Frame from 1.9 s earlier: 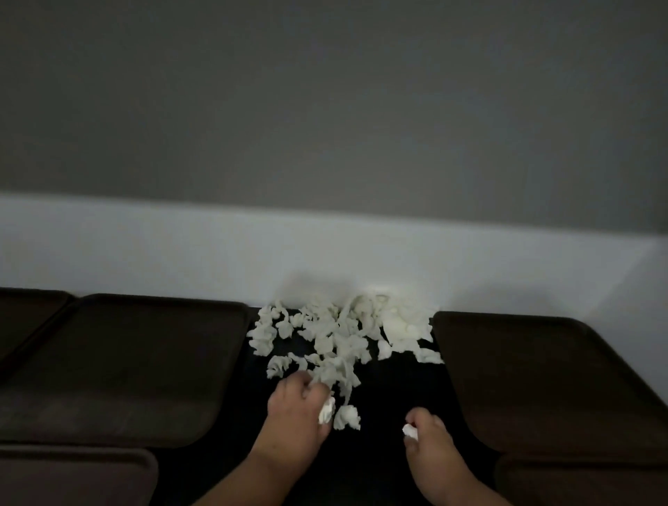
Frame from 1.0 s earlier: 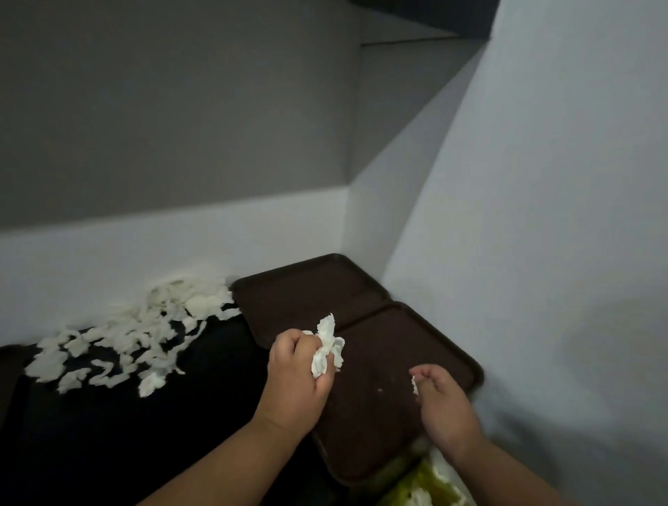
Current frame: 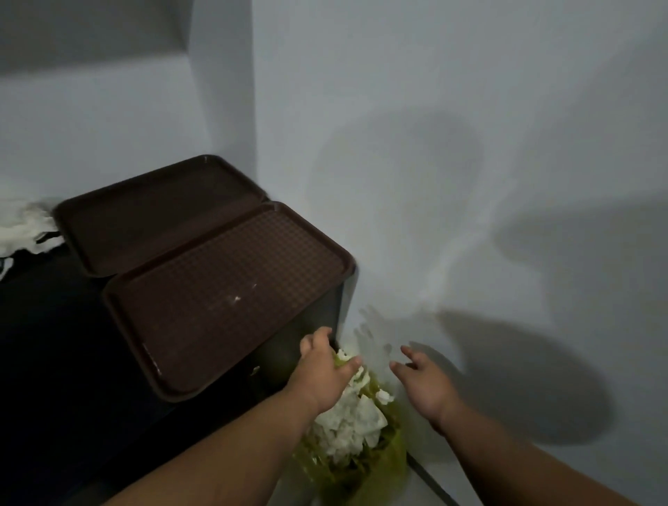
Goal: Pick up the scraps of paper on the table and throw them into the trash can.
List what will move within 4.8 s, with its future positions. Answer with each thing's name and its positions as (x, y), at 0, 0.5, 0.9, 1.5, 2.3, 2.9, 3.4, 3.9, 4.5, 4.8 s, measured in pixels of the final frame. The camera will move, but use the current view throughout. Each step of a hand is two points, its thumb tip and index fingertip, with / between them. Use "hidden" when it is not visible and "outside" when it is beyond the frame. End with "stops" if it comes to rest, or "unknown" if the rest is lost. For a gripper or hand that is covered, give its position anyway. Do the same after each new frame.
bunch of white paper scraps: outside outside outside outside outside outside outside (138, 290) (367, 362) (365, 363)
left hand: (361, 357)/(330, 327) (201, 329)/(198, 315) outside outside outside outside outside (126, 303)/(125, 272) (355, 375)/(348, 351) (362, 373)/(330, 344)
right hand: (391, 362)/(400, 347) (283, 299)/(286, 287) (57, 357)/(95, 299) outside outside outside (14, 347)/(2, 348) (172, 289)/(158, 293) (384, 365)/(381, 361) (377, 373)/(385, 359)

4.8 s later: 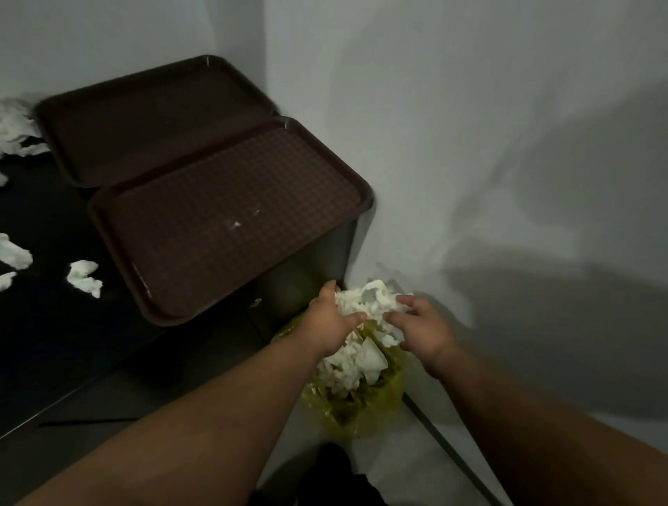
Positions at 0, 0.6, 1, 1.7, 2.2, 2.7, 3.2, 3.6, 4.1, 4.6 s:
bunch of white paper scraps: (371, 304) (349, 339) hidden hidden hidden hidden hidden hidden hidden hidden
handful of white paper scraps: (10, 259) (10, 259) (10, 259) (10, 259) (10, 259) outside outside (15, 213) (48, 308) (136, 327)
left hand: (366, 313)/(334, 281) (325, 315)/(312, 294) (160, 287)/(160, 262) outside outside outside outside outside outside outside
right hand: (382, 314)/(393, 301) (382, 311)/(377, 315) (227, 276)/(224, 277) outside/(39, 257) outside outside outside outside outside/(2, 316) (83, 336)/(89, 343)

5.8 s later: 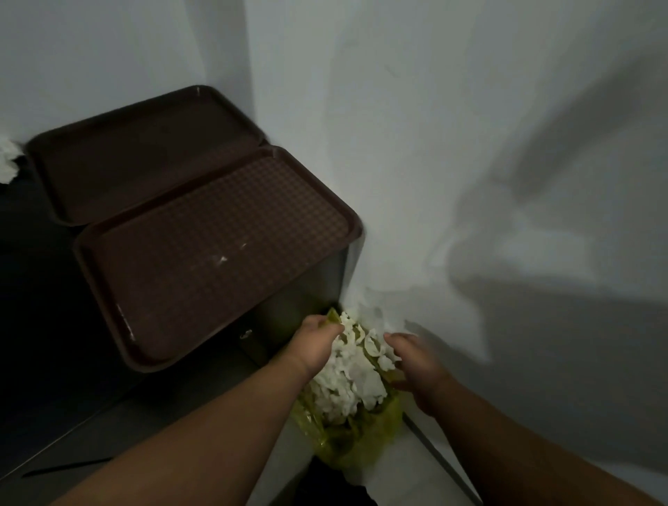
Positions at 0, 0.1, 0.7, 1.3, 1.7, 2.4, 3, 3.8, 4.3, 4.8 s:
crumpled white paper scraps: outside outside outside outside outside outside outside outside outside (189, 281)
white paper cup with scraps: outside outside outside outside outside outside outside outside outside (330, 261)
left hand: (345, 323)/(331, 318) (342, 325)/(333, 321) (163, 290)/(175, 288) outside outside outside outside outside outside (195, 306)/(204, 298)
right hand: (381, 335)/(383, 340) (385, 337)/(385, 344) (221, 261)/(220, 276) outside outside outside outside outside outside (339, 281)/(332, 299)

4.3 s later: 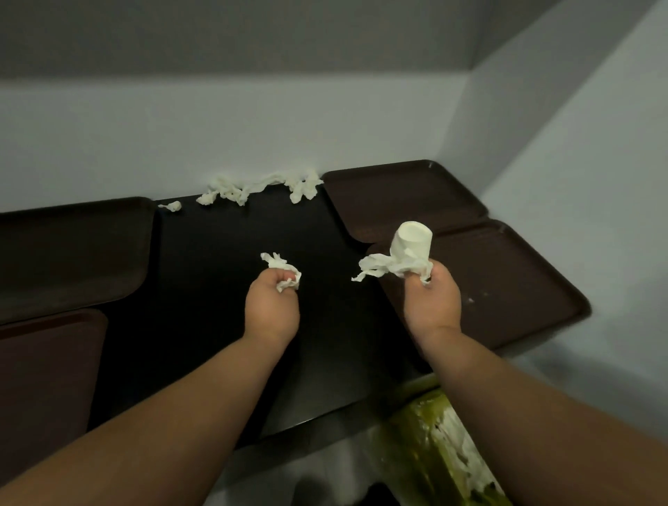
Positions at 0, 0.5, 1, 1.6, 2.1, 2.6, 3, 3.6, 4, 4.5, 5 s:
crumpled white paper scraps: (282, 270) (530, 317) (544, 391) hidden hidden hidden hidden hidden hidden hidden hidden
white paper cup with scraps: (407, 250) (625, 337) (586, 407) hidden hidden hidden hidden hidden hidden hidden hidden
twisted white paper strip bunch: (261, 185) (261, 185) (261, 185) (261, 185) (261, 185) (261, 185) (261, 185) (257, 198) (253, 202) (255, 207) (282, 270)
left hand: (286, 284)/(295, 274) (519, 336)/(541, 333) (556, 409)/(544, 396) (558, 400)/(549, 393) (435, 275)/(436, 270) (224, 300)/(211, 278) (247, 277)/(201, 252) (241, 193)/(220, 186) (227, 196)/(219, 196) (231, 209)/(224, 209) (268, 271)/(266, 271)
right hand: (415, 265)/(408, 274) (635, 356)/(623, 369) (581, 420)/(582, 424) (601, 404)/(596, 395) (485, 261)/(486, 251) (315, 279)/(329, 252) (291, 254)/(310, 230) (270, 185)/(290, 168) (275, 182)/(279, 182) (281, 193)/(284, 195) (292, 267)/(295, 266)

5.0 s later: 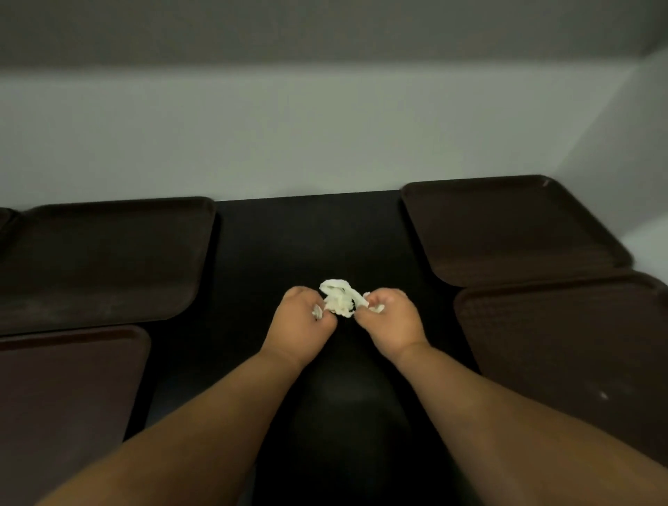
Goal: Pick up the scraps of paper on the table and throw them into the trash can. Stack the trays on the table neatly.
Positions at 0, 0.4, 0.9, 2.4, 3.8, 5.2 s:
twisted white paper strip bunch: (341, 297) (415, 343) outside hidden hidden hidden
dark brown plastic tray: (96, 264) (96, 264) (96, 264) (96, 264) (211, 260) (309, 258)
left hand: (328, 312)/(326, 313) (417, 386)/(412, 365) outside outside (316, 300)/(315, 277) (286, 311)/(272, 300)
right hand: (358, 311)/(361, 310) (467, 400)/(468, 405) outside outside (322, 297)/(325, 280) (368, 295)/(373, 291)

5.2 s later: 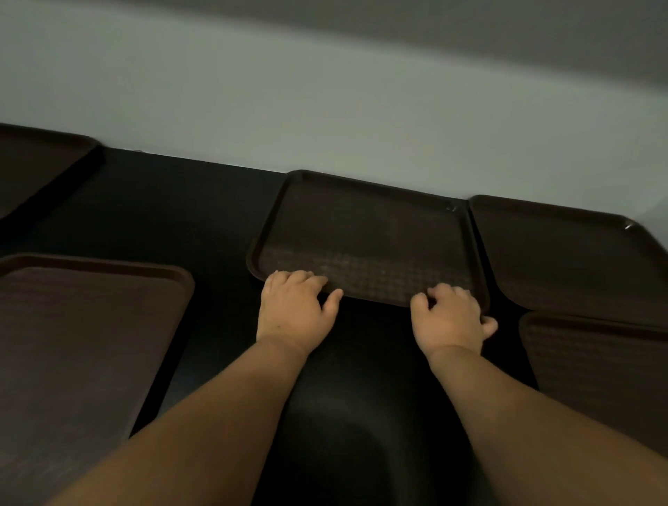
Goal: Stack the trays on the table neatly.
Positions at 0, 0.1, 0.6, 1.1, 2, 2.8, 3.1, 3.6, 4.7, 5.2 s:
dark brown plastic tray: (371, 242) (372, 250) (373, 287) (378, 286) (378, 286) (378, 286) (378, 286) (364, 281) (371, 277) (372, 285)
reddish-brown plastic tray: (73, 360) (73, 360) (73, 360) (73, 360) (119, 372) (375, 296) (375, 283) (355, 276) (369, 264) (366, 262)
left hand: (340, 287)/(324, 275) (342, 298)/(325, 285) (336, 346)/(317, 328) (230, 383)/(197, 337) (222, 392)/(227, 321) (305, 367)/(284, 334) (317, 345)/(294, 312) (280, 341)/(280, 328) (288, 328)/(277, 315) (297, 333)/(277, 325)
right hand: (426, 293)/(428, 291) (433, 302)/(432, 300) (437, 339)/(438, 337) (409, 361)/(427, 345) (239, 324)/(219, 320) (466, 365)/(469, 350) (468, 365)/(497, 324) (450, 370)/(443, 359) (464, 355)/(465, 344) (462, 352)/(462, 344)

